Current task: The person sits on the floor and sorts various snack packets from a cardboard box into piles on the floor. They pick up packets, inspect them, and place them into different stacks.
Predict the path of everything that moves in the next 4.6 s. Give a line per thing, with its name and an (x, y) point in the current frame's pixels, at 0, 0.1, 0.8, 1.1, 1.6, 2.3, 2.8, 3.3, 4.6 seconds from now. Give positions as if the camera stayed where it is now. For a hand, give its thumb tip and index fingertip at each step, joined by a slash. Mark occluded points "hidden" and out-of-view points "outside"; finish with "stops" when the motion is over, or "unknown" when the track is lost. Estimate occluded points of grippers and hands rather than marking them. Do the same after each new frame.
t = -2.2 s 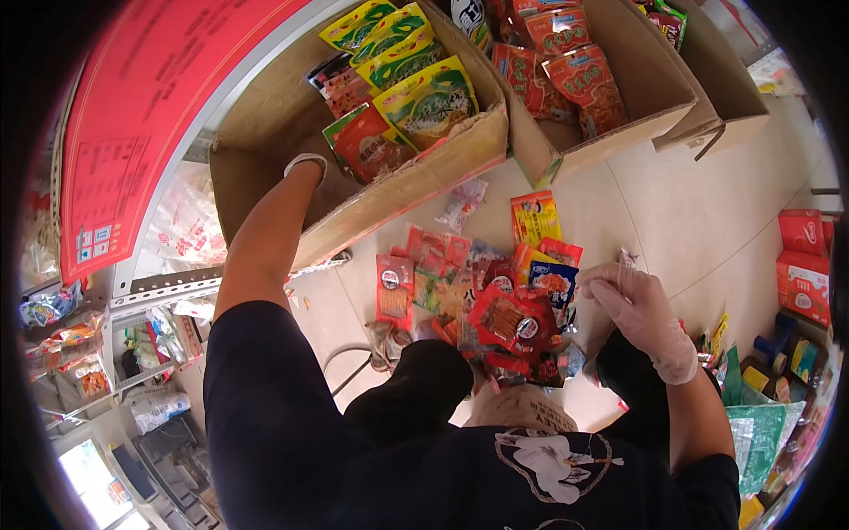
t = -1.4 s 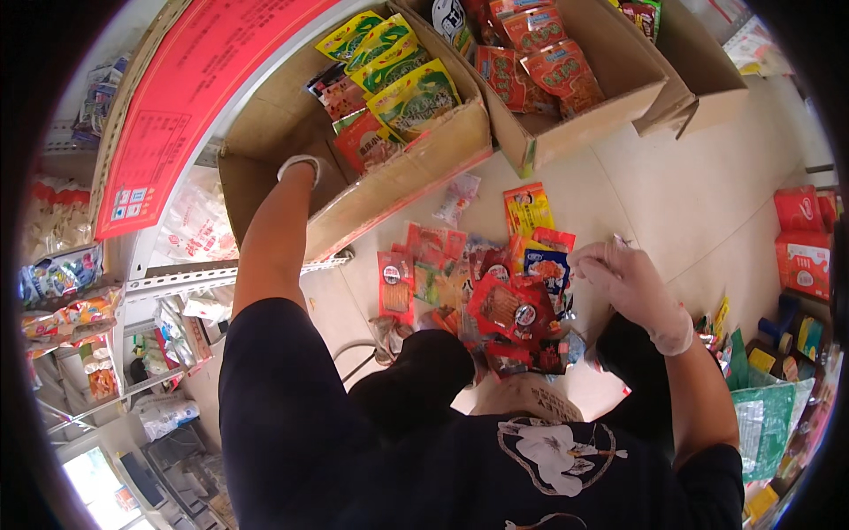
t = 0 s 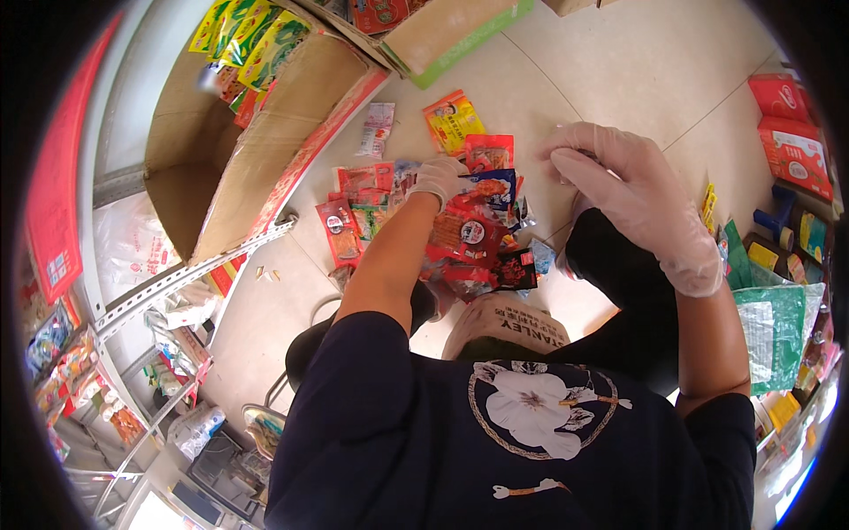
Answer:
blue kimchi snack packet: (488, 189) (492, 190) (527, 196) (532, 193) (524, 177) (536, 167) (548, 158) (468, 174) (388, 197)
yellow and orange snack packet: hidden hidden (463, 215) (425, 131) (441, 138) (440, 140) (427, 138) hidden hidden
left hand: (472, 186)/(463, 171) (472, 184)/(465, 171) (449, 166)/(449, 147) (392, 165)/(399, 146) (444, 152)/(464, 132) (381, 125)/(383, 101) (347, 121)/(358, 109) (373, 101)/(413, 85) (342, 109)/(351, 97)
right hand: (561, 159)/(549, 153) (561, 157)/(551, 152) (510, 164)/(507, 91) (526, 122)/(514, 98) (530, 89)/(503, 93) (530, 76)/(505, 90) (550, 60)/(519, 71) (474, 76)/(467, 81) (485, 74)/(476, 71)

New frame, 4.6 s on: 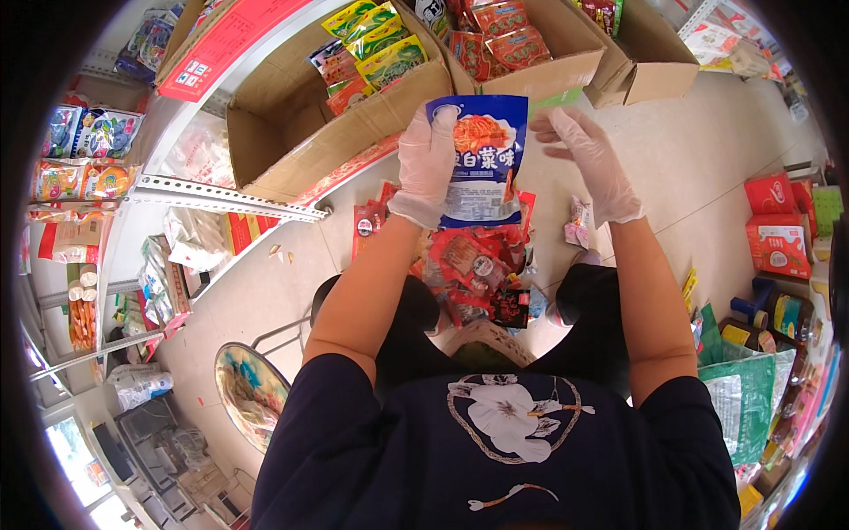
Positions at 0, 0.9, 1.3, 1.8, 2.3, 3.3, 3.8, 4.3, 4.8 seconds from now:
blue kimchi snack packet: (482, 159) (504, 177) (574, 164) (588, 166) (568, 187) (537, 221) (556, 180) (546, 169) (537, 169)
red snack packet with round logo: (468, 262) (468, 262) (461, 249) (459, 248) (504, 165) (519, 151) (534, 111) hidden hidden
left hand: (456, 110)/(457, 108) (444, 111)/(440, 97) (482, 280)/(496, 253) (478, 271)/(480, 264) (488, 151)/(487, 138) (516, 145)/(520, 126) (503, 120)/(526, 112) (534, 145)/(531, 137) (519, 131)/(523, 129)
right hand: (546, 119)/(537, 121) (537, 115)/(526, 118) (610, 111)/(591, 112) (632, 119)/(610, 119) (595, 134)/(571, 143) (537, 185)/(529, 176) (577, 132)/(564, 142) (569, 120)/(556, 118) (558, 118)/(551, 117)

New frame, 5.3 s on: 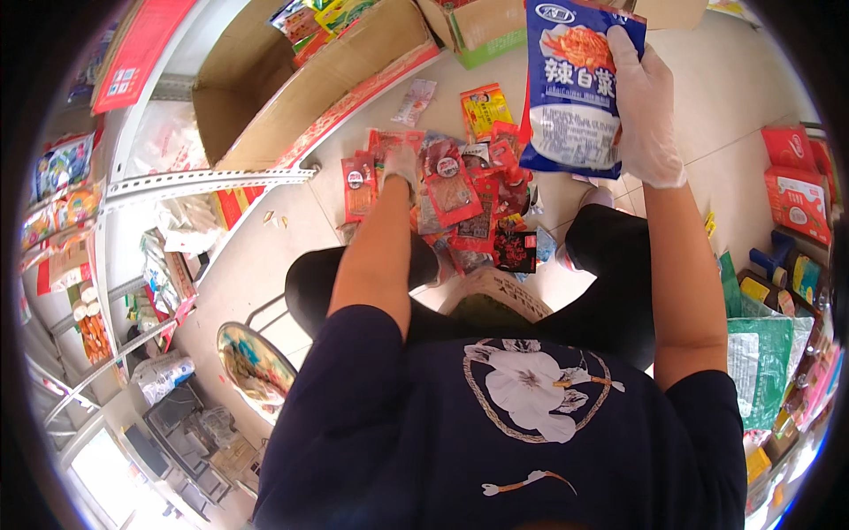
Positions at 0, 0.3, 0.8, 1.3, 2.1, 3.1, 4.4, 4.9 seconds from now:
blue kimchi snack packet: (577, 85) (590, 106) (563, 121) (524, 120) (499, 109) (531, 119) (570, 125) (568, 135)
red snack packet with round logo: (451, 184) (453, 168) (499, 117) hidden hidden hidden hidden hidden
orange and white Baxian snack packet: hidden hidden hidden hidden hidden (425, 199) (443, 177) (453, 152)
left hand: (408, 163)/(403, 156) (446, 176)/(420, 185) (466, 116)/(457, 97) (476, 80)/(493, 67) (461, 54)/(472, 48) (473, 109)/(469, 98) (432, 168)/(419, 168) (435, 159)/(430, 151)
right hand: (604, 30)/(591, 35) (621, 49)/(607, 53) (578, 52)/(560, 64) (553, 48)/(534, 46) (513, 40)/(502, 35) (537, 58)/(549, 42) (612, 56)/(601, 56) (568, 69)/(563, 69)

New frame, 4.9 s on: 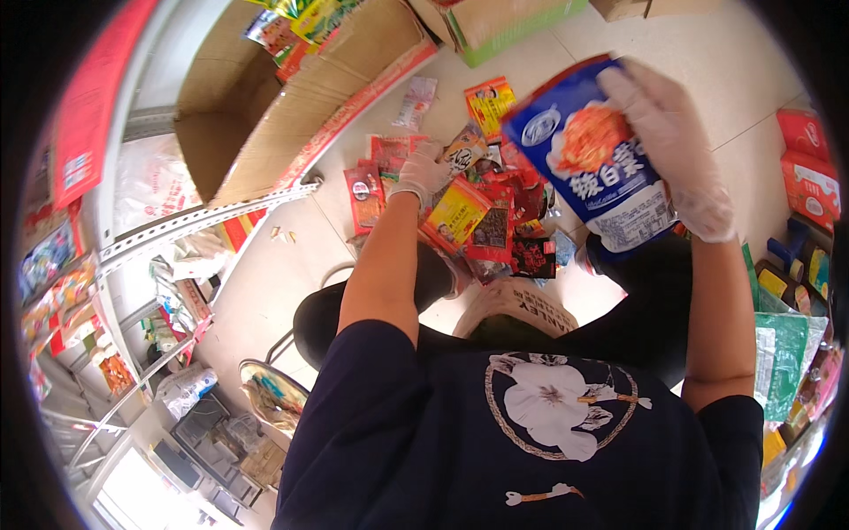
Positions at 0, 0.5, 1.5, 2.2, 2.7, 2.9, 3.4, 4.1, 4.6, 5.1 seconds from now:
blue kimchi snack packet: (598, 159) (589, 212) (509, 178) (544, 183) (521, 185) (539, 184) (520, 238) (558, 180) (553, 177) (545, 173)
orange and white Baxian snack packet: (463, 151) (481, 159) (380, 47) (493, 57) (449, 73) (459, 90) (463, 83) (470, 70) (467, 66) (465, 62)
left hand: (444, 162)/(439, 153) (433, 150)/(445, 132) (348, 67)/(368, 45) (449, 96)/(444, 50) (403, 67)/(411, 51) (366, 70)/(335, 34) (476, 93)/(443, 101) (484, 91)/(484, 57) (379, 57)/(424, 39) (417, 74)/(438, 49)
right hand: (602, 82)/(591, 76) (565, 152)/(557, 134) (547, 91)/(523, 93) (551, 91)/(528, 91) (525, 110)/(514, 110) (530, 117)/(521, 104) (502, 184)/(494, 163) (575, 89)/(562, 95) (571, 93)/(557, 100) (564, 94)/(548, 95)

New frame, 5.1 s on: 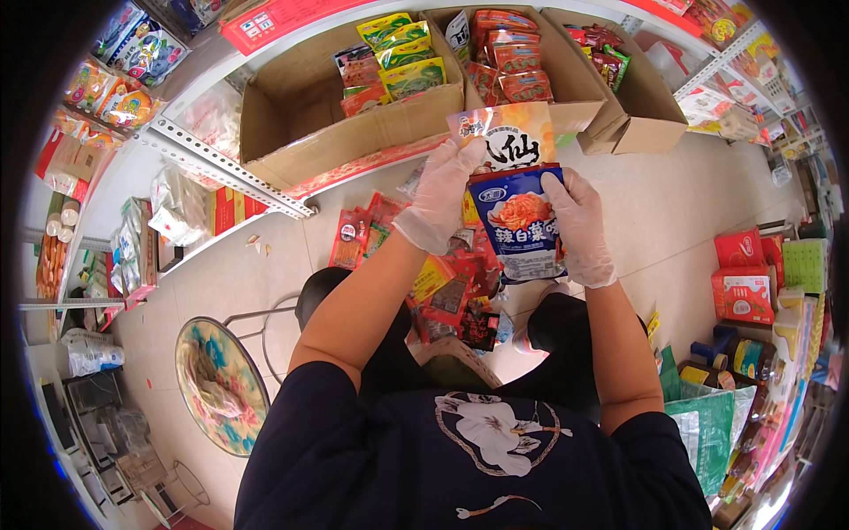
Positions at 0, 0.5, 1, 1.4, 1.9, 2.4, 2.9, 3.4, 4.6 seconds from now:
blue kimchi snack packet: (523, 225) (526, 209) (526, 202) (516, 200) (506, 198) (503, 197) (496, 205) (494, 212) (547, 188)
left hand: (478, 140)/(490, 133) (493, 159)/(502, 142) (485, 147)/(509, 145) (494, 160)/(504, 149) (485, 158)/(495, 146) (480, 156)/(495, 149) (479, 166)/(489, 154) (476, 169)/(488, 161) (426, 186)/(427, 187)
right hand: (547, 179)/(537, 179) (560, 157)/(547, 147) (561, 152)/(549, 148) (549, 157)/(550, 142) (544, 161)/(557, 148) (546, 167)/(556, 151) (549, 181)/(555, 151) (539, 183)/(540, 169) (577, 152)/(571, 149)

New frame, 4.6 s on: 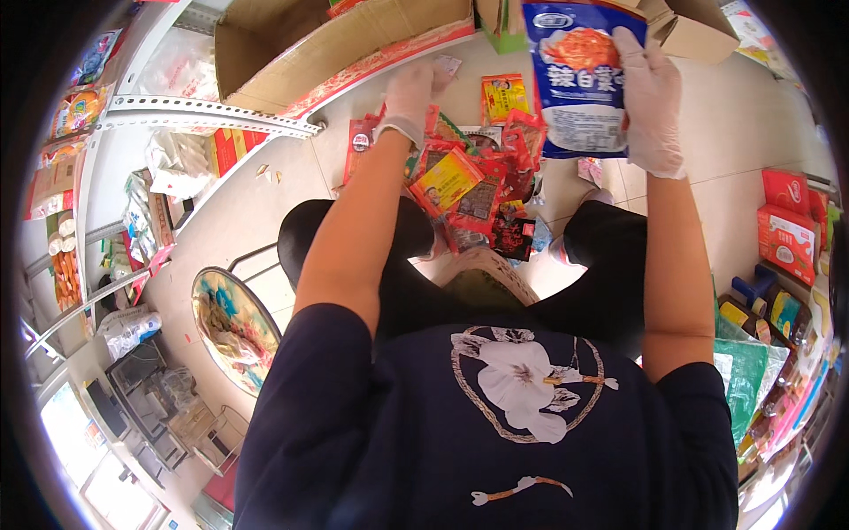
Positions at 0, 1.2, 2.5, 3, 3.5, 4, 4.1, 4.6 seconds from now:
blue kimchi snack packet: (582, 77) (613, 93) (625, 121) (594, 116) (565, 142) (543, 148) (535, 154) (583, 142)
white and red meat snack packet: hidden hidden (478, 8) (572, 22) (511, 46) (513, 39) (501, 32) (541, 41)
red snack packet with yellow label: (446, 183) (472, 186) (463, 204) stops
left hand: (434, 84)/(436, 85) (455, 181)/(448, 156) (436, 30)/(441, 12) (443, 25)/(451, 5) (485, 16)/(490, 19) (532, 39)/outside (542, 44)/outside outside/(417, 2)
right hand: (617, 35)/(608, 33) (652, 56)/(643, 53) (648, 61)/(622, 63) (619, 55)/(600, 56) (566, 91)/(554, 89) (534, 93)/(528, 79) (527, 99)/(522, 88) (595, 84)/(584, 86)

